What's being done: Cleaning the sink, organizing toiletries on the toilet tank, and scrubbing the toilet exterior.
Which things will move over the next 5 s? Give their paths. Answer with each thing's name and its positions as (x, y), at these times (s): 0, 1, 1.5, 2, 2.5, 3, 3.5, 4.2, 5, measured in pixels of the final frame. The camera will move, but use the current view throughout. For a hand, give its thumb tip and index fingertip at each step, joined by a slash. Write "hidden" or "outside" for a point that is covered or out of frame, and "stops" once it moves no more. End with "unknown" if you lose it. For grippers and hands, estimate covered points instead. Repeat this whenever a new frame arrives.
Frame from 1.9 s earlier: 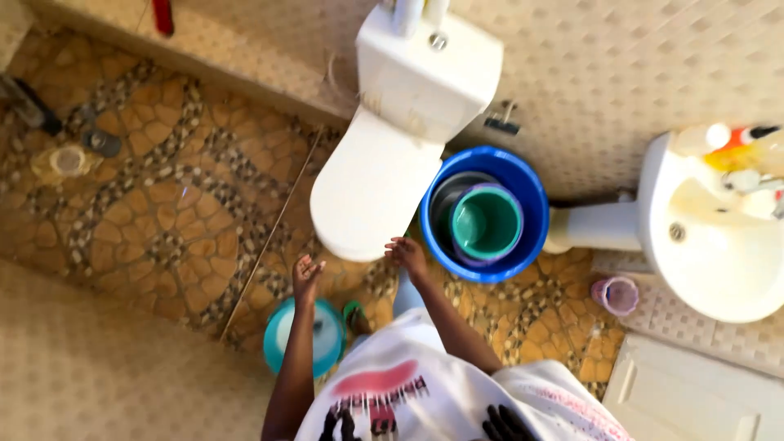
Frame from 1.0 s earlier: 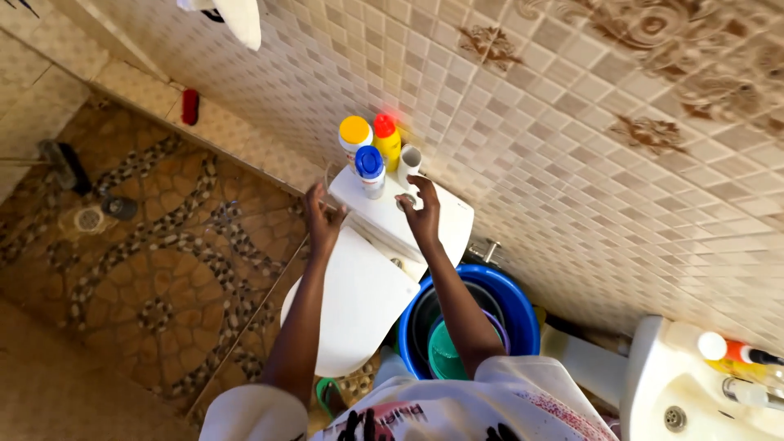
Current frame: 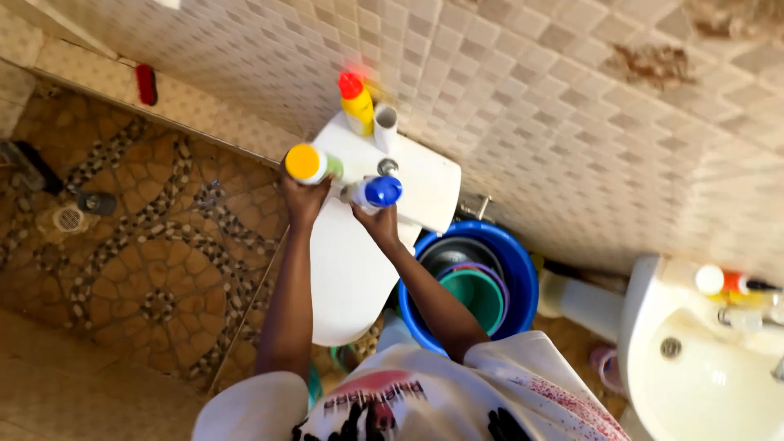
white and green canister with yellow lid: (314, 165) (393, 351) (491, 415) outside (696, 400) (768, 410) (727, 372) (741, 321) (718, 295)
white spray can with blue cap: (372, 194) (465, 382) outside outside outside outside outside outside outside
left hand: (338, 178)/(301, 153) (413, 389)/(400, 351) outside/(510, 425) outside outside/(737, 402) outside outside/(755, 370) (782, 343)/(782, 315) (618, 396)/(605, 379)
right hand: (345, 205)/(367, 181) (444, 385)/(463, 375) outside outside outside outside outside (753, 424)/(768, 413) (741, 423)/(743, 411)

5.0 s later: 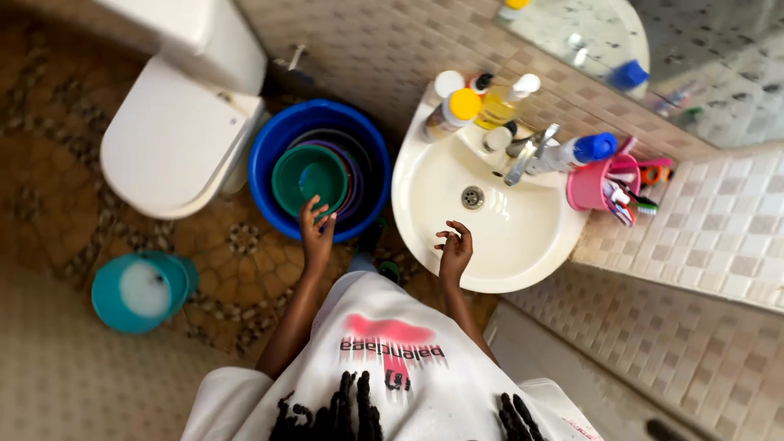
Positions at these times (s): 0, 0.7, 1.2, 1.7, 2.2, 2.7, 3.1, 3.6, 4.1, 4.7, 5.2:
yellow bottle with red cap: hidden hidden hidden hidden outside outside outside (62, 101) (238, 228) (325, 223) (439, 166)
white cardboard tube: hidden hidden hidden hidden outside outside outside (191, 113) (303, 284) (392, 273) (489, 231)
left hand: (336, 217)/(317, 198) (188, 295)/(166, 289) (135, 254)/(114, 242) (102, 226)/(88, 218) (22, 89)/outside outside outside (82, 111)/(56, 79) (242, 246)/(240, 214) (332, 244)/(328, 218) (449, 188)/(448, 159)
right hand: (453, 236)/(453, 223) (333, 245)/(327, 237) (296, 230)/(297, 217) (238, 139)/(235, 123) (129, 37)/(124, 22) outside outside (192, 123)/(192, 119) (298, 300)/(301, 298) (392, 291)/(394, 288) (492, 249)/(493, 245)

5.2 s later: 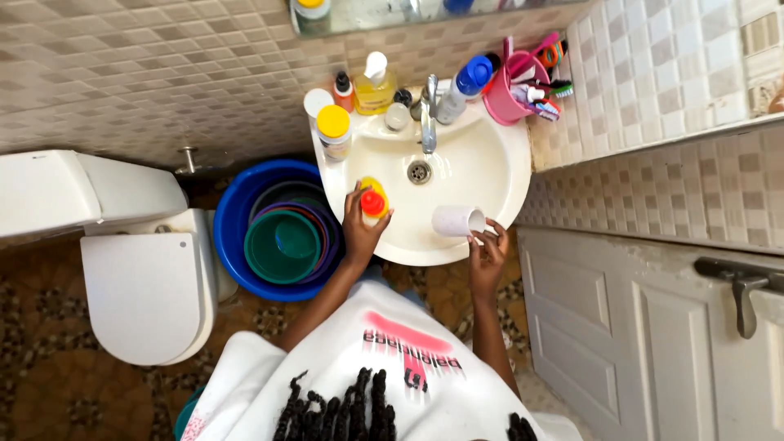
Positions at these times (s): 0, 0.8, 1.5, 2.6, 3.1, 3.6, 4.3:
yellow bottle with red cap: (371, 200) (353, 135) (359, 108) (361, 101) stops
white cardboard tube: (458, 220) (462, 177) (444, 157) (291, 100) stops
left hand: (393, 213)/(371, 192) (377, 133)/(346, 127) (383, 110)/(343, 105) (325, 204)/(288, 202) (315, 197)/(283, 195) (309, 220)/(281, 215) (205, 416)/(183, 422)
right hand: (471, 238)/(469, 234) (479, 187)/(476, 181) (460, 163)/(456, 158) (293, 95)/(281, 89) (304, 103)/(298, 72) (346, 183)/(337, 180) (165, 417)/(161, 413)

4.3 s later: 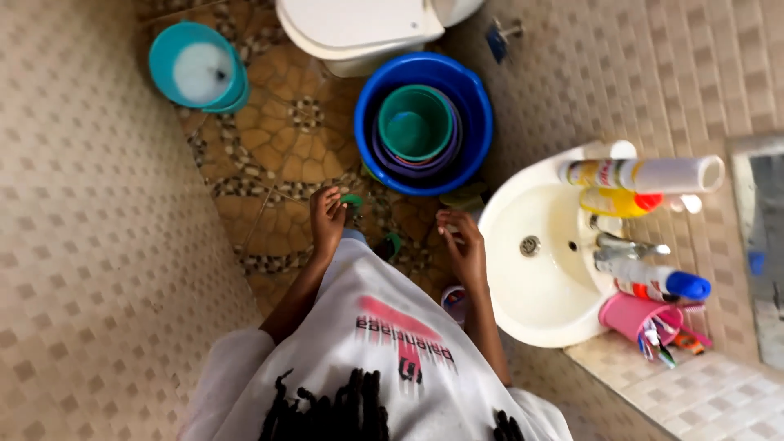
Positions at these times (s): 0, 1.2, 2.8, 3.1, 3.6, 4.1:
dark scouring pad: (220, 76) (220, 76) (186, 105) (237, 38) (367, 9) outside
left hand: (345, 205)/(337, 188) (173, 127)/(164, 122) (181, 142)/(183, 140) (231, 81)/(240, 79) (331, 38)/(339, 42) outside
right hand: (438, 226)/(437, 219) (257, 97)/(259, 96) (211, 104)/(206, 102) (254, 43)/(249, 45) (395, 23)/(379, 13) outside

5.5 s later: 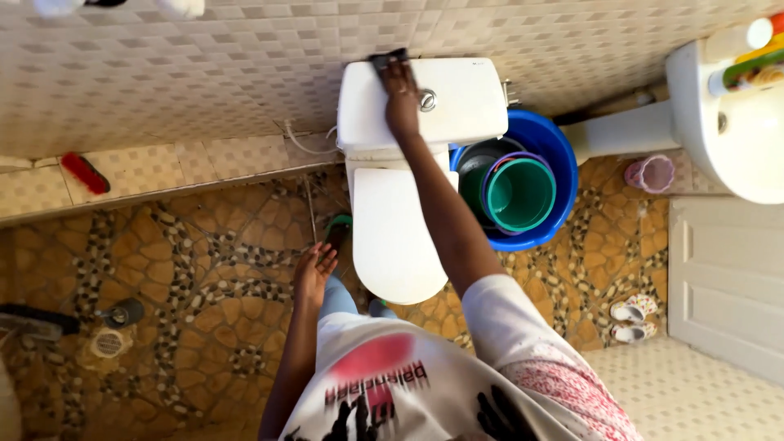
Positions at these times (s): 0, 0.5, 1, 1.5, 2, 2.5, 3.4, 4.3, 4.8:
dark scouring pad: (388, 64) (487, 83) (453, 136) (493, 125) (473, 132) (490, 159) (504, 150) (494, 157) (479, 162)
left hand: (317, 255)/(320, 246) (337, 208)/(341, 200) (344, 209)/(347, 201) (343, 206)/(346, 198) stops
right hand: (391, 96)/(381, 73) (482, 112)/(479, 84) (443, 160)/(449, 142) (482, 145)/(487, 126) (472, 154)/(470, 136) (485, 170)/(487, 156) (488, 168)/(496, 150) (484, 171)/(486, 157) (475, 177)/(478, 162)

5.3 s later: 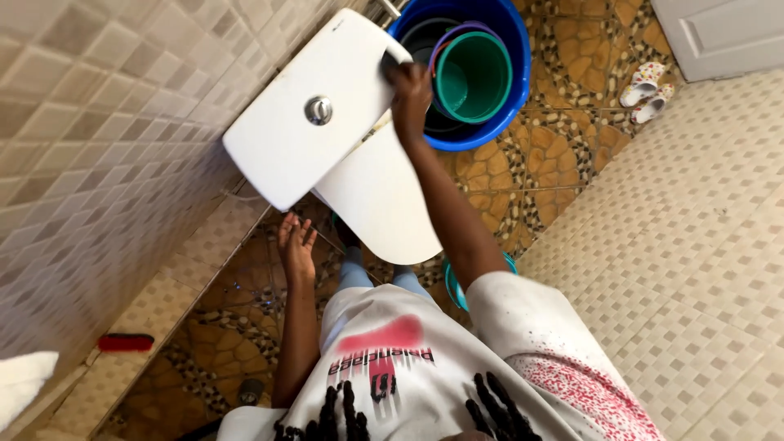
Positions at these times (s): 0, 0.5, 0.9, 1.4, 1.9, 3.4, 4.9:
dark scouring pad: (391, 66) (292, 87) (295, 149) (343, 133) (421, 176) (433, 243) hidden
left hand: (296, 225)/(293, 216) (309, 231)/(306, 223) (304, 231)/(301, 224) (313, 237)/(310, 230) (339, 235)/(335, 227) (393, 266)/(392, 262) (377, 286)/(377, 281)
right hand: (395, 85)/(386, 71) (300, 105)/(280, 95) (308, 172)/(295, 158) (361, 141)/(349, 146) (428, 191)/(424, 181) (430, 261)/(438, 249) (385, 154)/(389, 145)

